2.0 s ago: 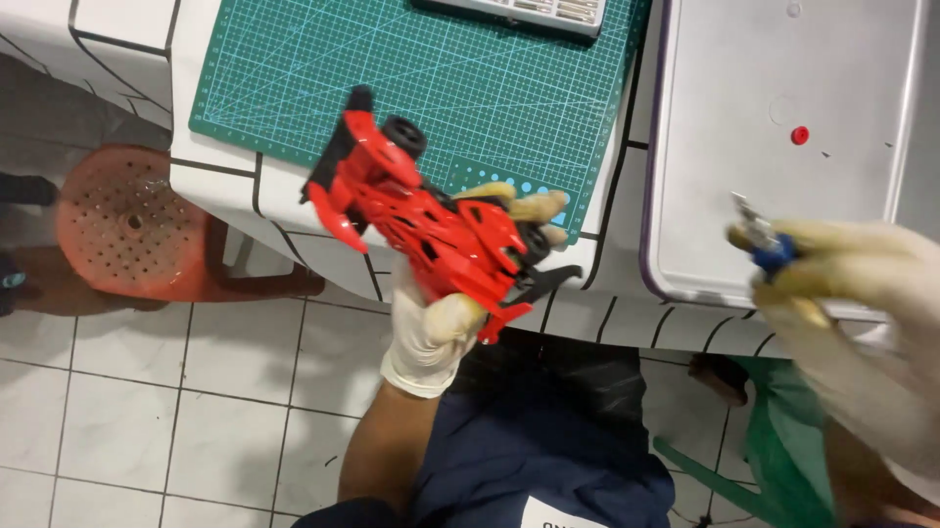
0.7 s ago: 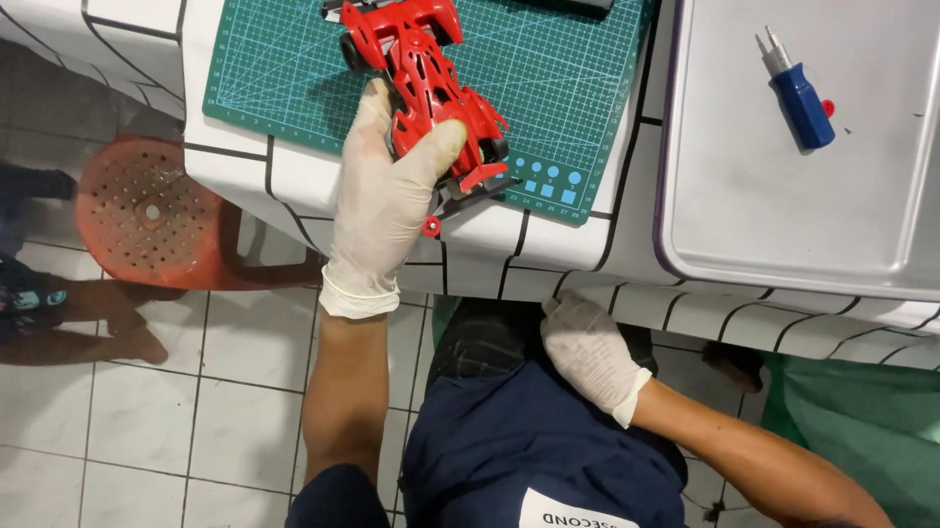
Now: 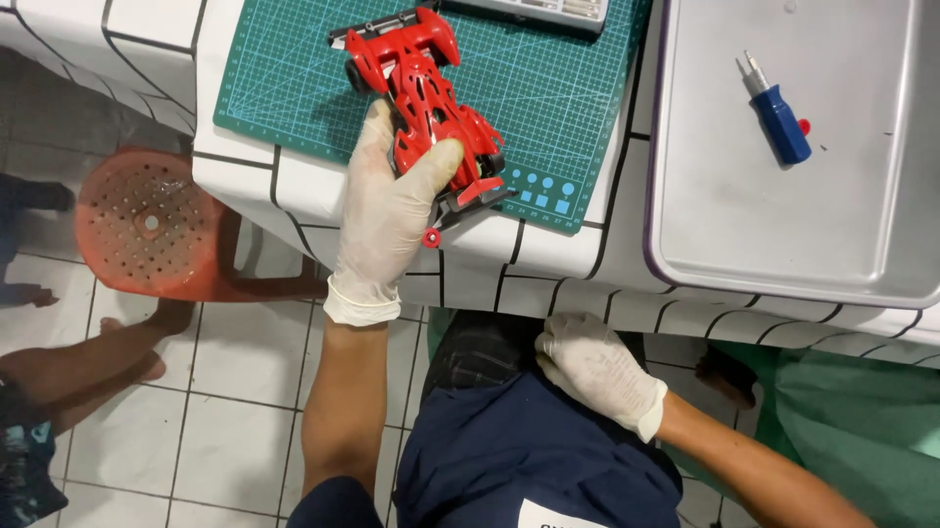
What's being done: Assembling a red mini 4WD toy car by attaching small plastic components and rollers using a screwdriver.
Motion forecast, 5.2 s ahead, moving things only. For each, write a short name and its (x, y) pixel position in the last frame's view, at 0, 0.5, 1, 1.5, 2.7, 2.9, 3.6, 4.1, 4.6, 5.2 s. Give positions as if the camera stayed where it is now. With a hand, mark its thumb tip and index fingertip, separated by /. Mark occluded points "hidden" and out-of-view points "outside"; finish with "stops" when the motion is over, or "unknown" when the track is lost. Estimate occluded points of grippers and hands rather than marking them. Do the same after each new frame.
red mini 4WD toy car: (426, 111) (565, 44) outside outside outside outside (864, 64) outside outside (831, 95)
left hand: (451, 140)/(438, 102) (596, 69)/(581, 19) outside outside outside outside (915, 10)/outside outside outside (884, 33)/(867, 26)
right hand: (541, 353)/(551, 354) (853, 112)/(871, 91) outside outside outside outside outside outside outside outside

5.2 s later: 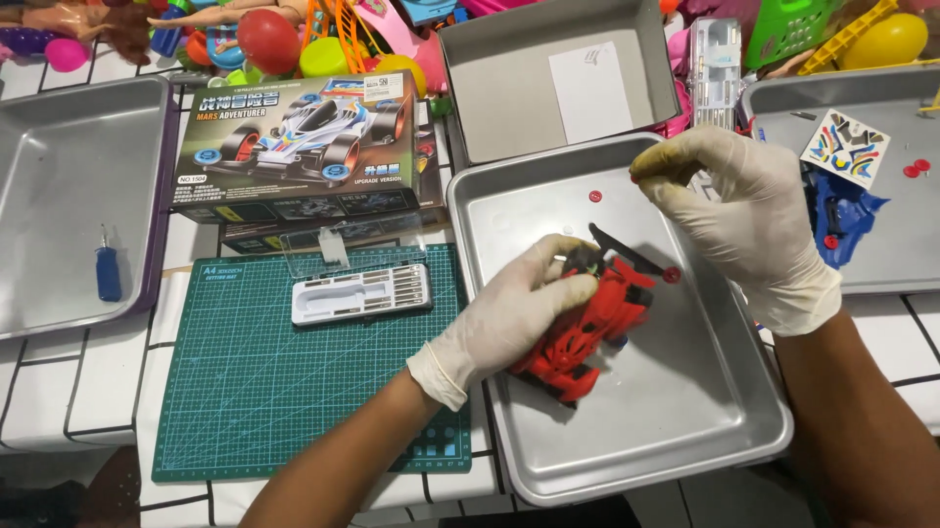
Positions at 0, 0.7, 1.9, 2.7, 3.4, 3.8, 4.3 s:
red mini 4WD toy car: (590, 320) (601, 321) (598, 317) (604, 314) (535, 249) (536, 248) (569, 290)
small red roller: hidden hidden hidden (603, 230) (496, 156) (492, 158) (558, 199)
left hand: (592, 282)/(596, 260) (595, 289)/(606, 226) (596, 297)/(615, 226) (594, 291)/(608, 224) (510, 206)/(490, 153) (514, 207)/(494, 149) (560, 258)/(563, 184)
right hand: (639, 176)/(643, 164) (605, 238)/(590, 216) (612, 238)/(602, 234) (616, 250)/(592, 198) (627, 194)/(614, 171) (591, 238)/(560, 218) (641, 178)/(634, 168)

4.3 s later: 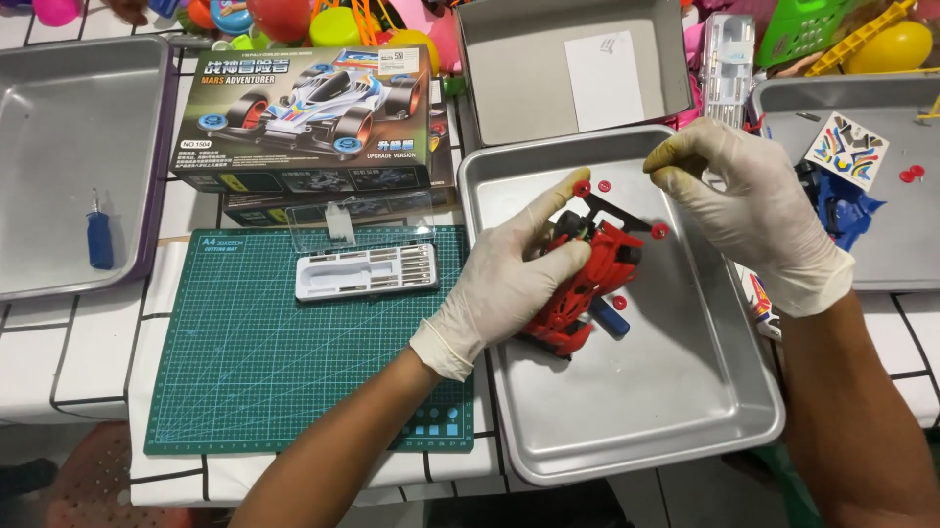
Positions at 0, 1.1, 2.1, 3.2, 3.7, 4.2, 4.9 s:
red mini 4WD toy car: (587, 279) (612, 287) (614, 287) (617, 287) (596, 267) (545, 216) (542, 206)
blue-handled screwdriver: (608, 315) (608, 315) (608, 315) (608, 315) (608, 315) (589, 298) (696, 169)
small red roller: (582, 188) (620, 216) (620, 219) (625, 220) (574, 179) (478, 147) (493, 157)
left hand: (582, 246)/(586, 174) (608, 275)/(622, 193) (618, 286)/(625, 197) (616, 287)/(622, 200) (585, 237)/(577, 173) (520, 188)/(507, 161) (531, 201)/(503, 150)
right hand: (659, 173)/(653, 162) (621, 217)/(631, 201) (627, 223)/(625, 206) (629, 222)/(622, 206) (676, 156)/(688, 151) (583, 317)/(602, 278) (689, 172)/(695, 148)

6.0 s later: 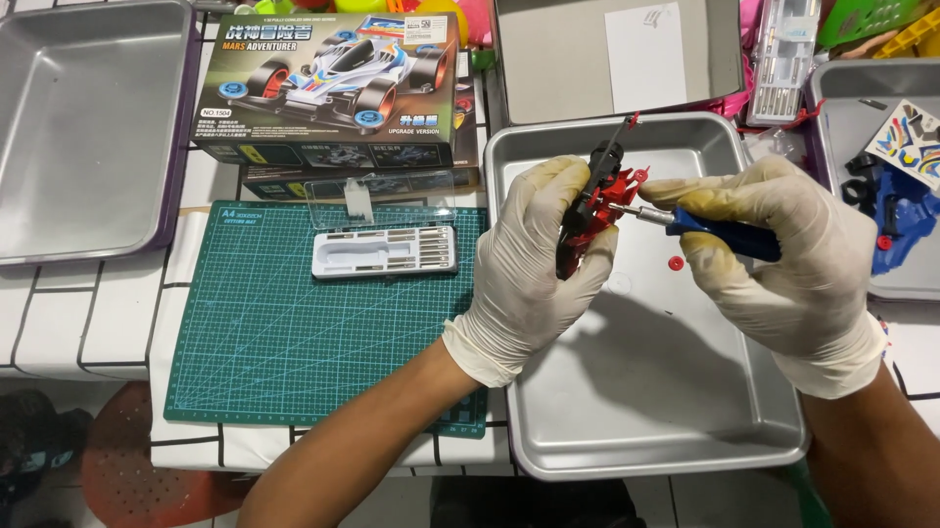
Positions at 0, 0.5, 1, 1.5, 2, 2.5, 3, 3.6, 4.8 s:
red mini 4WD toy car: (596, 205) (600, 202) (612, 186) (615, 185) (623, 194) (617, 205) (614, 213) (618, 218) (615, 232)
blue-handled screwdriver: (705, 229) (701, 226) (703, 227) (695, 233) (701, 229) (700, 224) (693, 221) (697, 218) (707, 207)
small red roller: hidden hidden hidden hidden (595, 203) (594, 197) (590, 194) (593, 197) (578, 184)
left hand: (599, 229)/(581, 166) (599, 229)/(588, 169) (593, 228)/(589, 165) (601, 214)/(589, 169) (594, 216)/(589, 174) (585, 215)/(589, 171) (582, 209)/(588, 173) (586, 214)/(592, 176) (574, 200)/(568, 151)

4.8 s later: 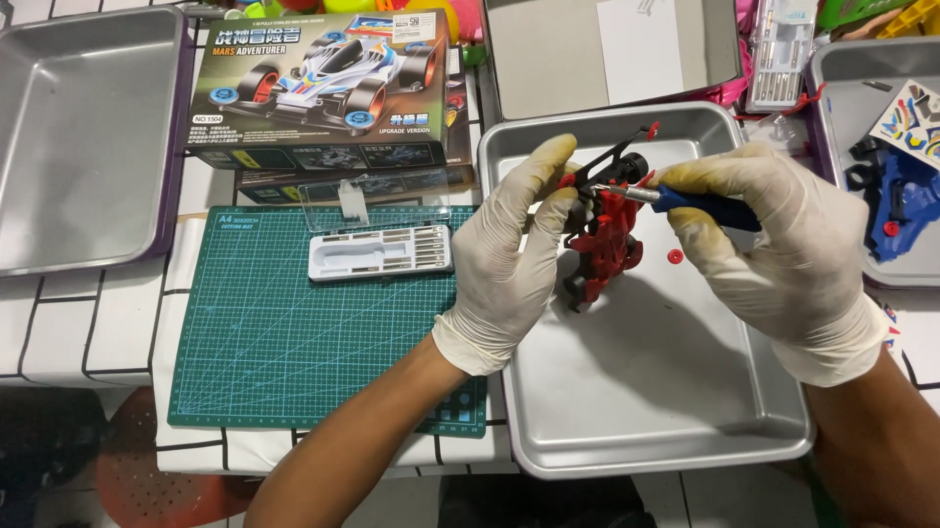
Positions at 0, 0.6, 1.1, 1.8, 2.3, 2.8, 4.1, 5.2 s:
red mini 4WD toy car: (607, 227) (608, 227) (609, 226) (608, 226) (611, 228) (616, 228) (626, 214) (616, 204)
small red roller: (567, 180) hidden hidden hidden hidden hidden (575, 203) (587, 192)
left hand: (564, 196)/(556, 147) (559, 201)/(579, 175) (576, 204)/(578, 179) (572, 206)/(582, 179) (572, 210)/(583, 182) (560, 219)/(585, 187) (592, 214)/(577, 157) (573, 197)/(582, 165)
right hand: (678, 197)/(689, 176) (675, 189)/(685, 172) (665, 195)/(675, 174) (662, 195)/(668, 178) (667, 194)/(667, 179) (663, 203)/(665, 189) (683, 185)/(677, 172) (689, 202)/(691, 178)

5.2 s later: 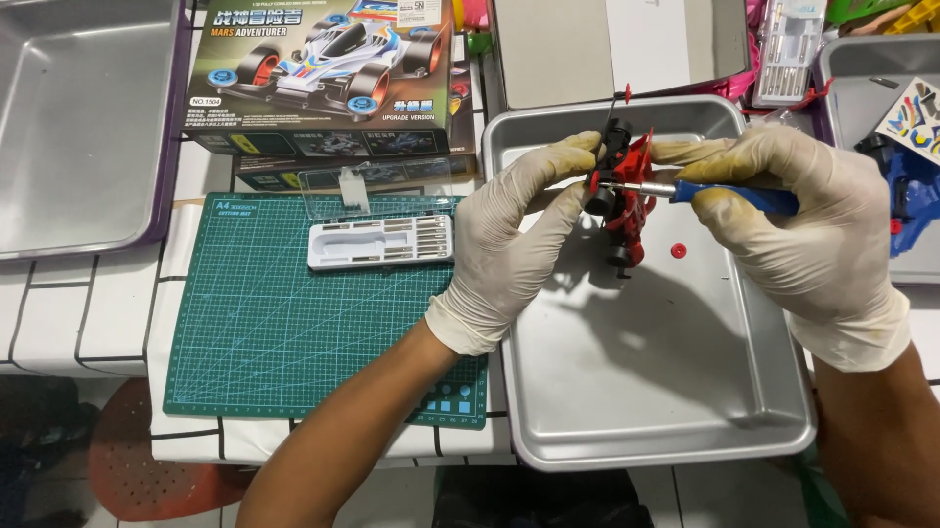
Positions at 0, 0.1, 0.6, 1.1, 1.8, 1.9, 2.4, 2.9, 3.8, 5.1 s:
red mini 4WD toy car: (624, 194) (625, 194) (626, 190) (623, 190) (620, 203) (618, 204) (619, 208) (618, 207) (631, 210) (553, 179)
blue-handled screwdriver: (705, 194) (704, 194) (708, 196) (715, 202) (717, 200) (714, 202) (721, 204) (713, 200) (685, 234) (622, 302)
small red roller: (595, 182) (595, 182) (600, 183) (606, 193) (612, 196) (613, 197) (613, 196) (612, 195) (639, 210) (518, 123)
left hand: (581, 187)/(591, 153) (584, 189)/(594, 156) (584, 191)/(597, 158) (593, 199)/(603, 176) (600, 207)/(609, 187) (600, 205)/(609, 187) (599, 208)/(608, 187) (600, 205)/(606, 183) (623, 225)/(634, 197) (509, 130)/(517, 120)
right hand: (698, 193)/(700, 170) (695, 190)/(702, 171) (701, 197)/(703, 172) (715, 199)/(708, 172) (725, 190)/(710, 175) (713, 206)/(704, 171) (699, 214)/(724, 174) (685, 202)/(711, 163) (643, 241)/(667, 198) (600, 315)/(572, 304)

